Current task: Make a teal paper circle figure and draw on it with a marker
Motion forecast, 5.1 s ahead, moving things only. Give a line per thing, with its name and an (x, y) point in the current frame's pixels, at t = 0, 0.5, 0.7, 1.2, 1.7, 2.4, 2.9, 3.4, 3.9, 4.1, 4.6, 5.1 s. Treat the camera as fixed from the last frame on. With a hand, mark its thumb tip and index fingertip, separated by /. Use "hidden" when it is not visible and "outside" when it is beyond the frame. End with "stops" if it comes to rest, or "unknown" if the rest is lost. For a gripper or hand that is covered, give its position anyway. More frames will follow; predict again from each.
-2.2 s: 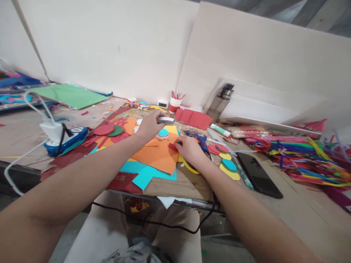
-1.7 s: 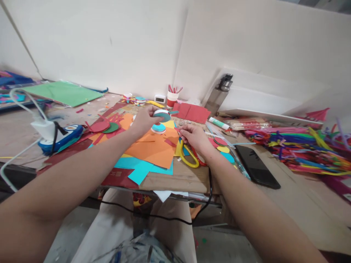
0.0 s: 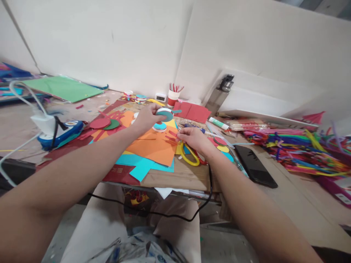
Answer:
teal paper circle figure: (165, 115) (165, 116) (166, 117) (170, 120) (175, 123) (176, 124) (174, 123) (177, 121) (178, 124) stops
small red paper strip: (173, 134) (176, 130) (180, 128) (189, 123) (186, 121) (183, 123) (190, 125) (191, 123) stops
left hand: (168, 118)/(165, 111) (169, 120)/(165, 113) (169, 120)/(166, 113) (167, 122)/(171, 119) (168, 123)/(177, 122) (171, 123)/(181, 120) (176, 125)/(178, 120) (181, 121)/(179, 118) (181, 118)/(178, 118) (181, 118)/(177, 119) (180, 115)/(177, 117) (179, 115)/(173, 116)
right hand: (177, 135)/(176, 139) (180, 134)/(181, 133) (184, 132)/(185, 132) (190, 125)/(194, 128) (191, 129)/(191, 131) (187, 131)/(186, 134) (184, 128)/(187, 117) (179, 125)/(181, 124) (180, 125)/(182, 127) stops

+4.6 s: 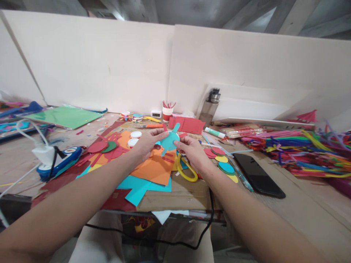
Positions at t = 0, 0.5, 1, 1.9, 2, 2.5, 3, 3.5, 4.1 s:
teal paper circle figure: (171, 141) (170, 142) (170, 142) (171, 142) (171, 142) (171, 143) (173, 143) (173, 139) (183, 130)
left hand: (170, 132)/(169, 133) (170, 132)/(165, 133) (167, 128)/(169, 134) (167, 129)/(167, 137) (167, 129)/(167, 137) (167, 129)/(170, 139) (173, 138)/(171, 142) (172, 135)/(170, 136) (166, 132)/(165, 136)
right hand: (173, 141)/(176, 144) (172, 141)/(176, 144) (173, 142)/(177, 146) (173, 142)/(179, 146) (174, 142)/(179, 145) (176, 144)/(178, 146) (177, 142)/(180, 145) (175, 141)/(176, 144) (185, 133)/(188, 138)

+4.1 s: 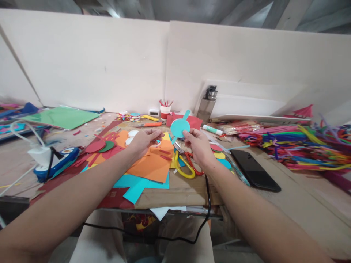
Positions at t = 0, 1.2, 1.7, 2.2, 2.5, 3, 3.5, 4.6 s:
teal paper circle figure: (180, 128) (169, 137) (161, 131) (169, 137) (166, 133) (162, 130) stops
blue hot glue gun: hidden hidden (191, 142) (193, 133) (194, 128) (193, 123) stops
small red paper strip: hidden hidden hidden (176, 144) (174, 143) (169, 139) stops
left hand: (163, 130)/(162, 134) (169, 135)/(166, 134) (163, 132)/(158, 131) (164, 138)/(167, 139) (161, 136)/(163, 137) stops
right hand: (182, 131)/(185, 135) (172, 140)/(173, 140) (192, 135)/(196, 138) unknown

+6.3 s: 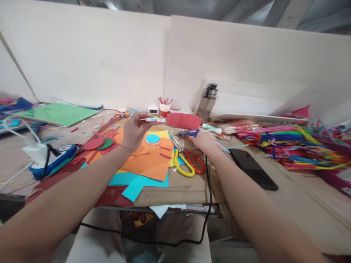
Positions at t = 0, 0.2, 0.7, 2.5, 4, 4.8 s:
teal paper circle figure: (155, 120) (154, 117) (153, 119) (157, 141) (159, 124) (163, 125)
small red paper strip: (165, 148) (165, 148) (164, 148) (176, 133) (158, 107) (167, 109)
left hand: (155, 122)/(150, 118) (155, 121)/(146, 120) (154, 121)/(148, 122) (153, 134)/(151, 135) (158, 127)/(159, 126) (163, 127)/(158, 128)

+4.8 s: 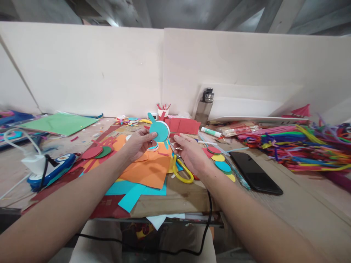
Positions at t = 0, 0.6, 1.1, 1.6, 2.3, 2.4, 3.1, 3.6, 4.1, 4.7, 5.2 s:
teal paper circle figure: (159, 131) (162, 135) (161, 135) (161, 134) (161, 134) (162, 135) (161, 135) (160, 134) (150, 129) (156, 132) (157, 133)
left hand: (158, 133)/(155, 134) (160, 137)/(158, 136) (160, 136)/(158, 136) (160, 136)/(157, 136) (160, 137)/(158, 136) (160, 137)/(158, 136) (160, 137)/(158, 136) (159, 135)/(156, 136) (149, 129)/(150, 129) (155, 132)/(154, 133) (157, 133)/(154, 134)
right hand: (173, 136)/(172, 139) (176, 134)/(176, 135) (174, 137)/(178, 133) (175, 135)/(179, 132) (173, 142)/(178, 133) (173, 142)/(178, 133) (173, 143)/(178, 133) (180, 132)/(182, 131) (174, 136)/(177, 143) (166, 142)/(166, 146) (170, 139)/(170, 147)

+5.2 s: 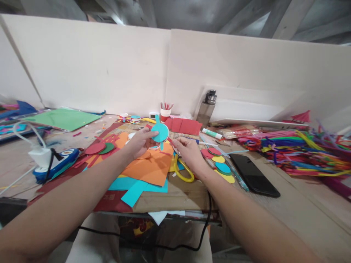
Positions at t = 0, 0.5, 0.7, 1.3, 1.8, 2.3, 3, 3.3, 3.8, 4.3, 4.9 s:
teal paper circle figure: (160, 132) (153, 128) (154, 128) (158, 131) (167, 137) (157, 126) (162, 138) stops
blue hot glue gun: (196, 142) (196, 142) (196, 142) (196, 142) (196, 142) (196, 142) (191, 134) (195, 126) (188, 120) (186, 123) (187, 123)
left hand: (160, 132)/(157, 133) (153, 128)/(149, 128) (154, 127)/(151, 128) (158, 128)/(157, 130) (163, 135)/(161, 135) (153, 126)/(149, 128) (156, 136)/(158, 134) stops
right hand: (173, 139)/(172, 146) (172, 144)/(178, 151) (173, 141)/(181, 153) (175, 139)/(174, 140) (173, 141)/(173, 142) (185, 138)/(185, 139) (197, 143)/(198, 138) (194, 140)/(194, 138) (189, 136)/(188, 134) (187, 138)/(187, 137) (186, 137)/(188, 137)

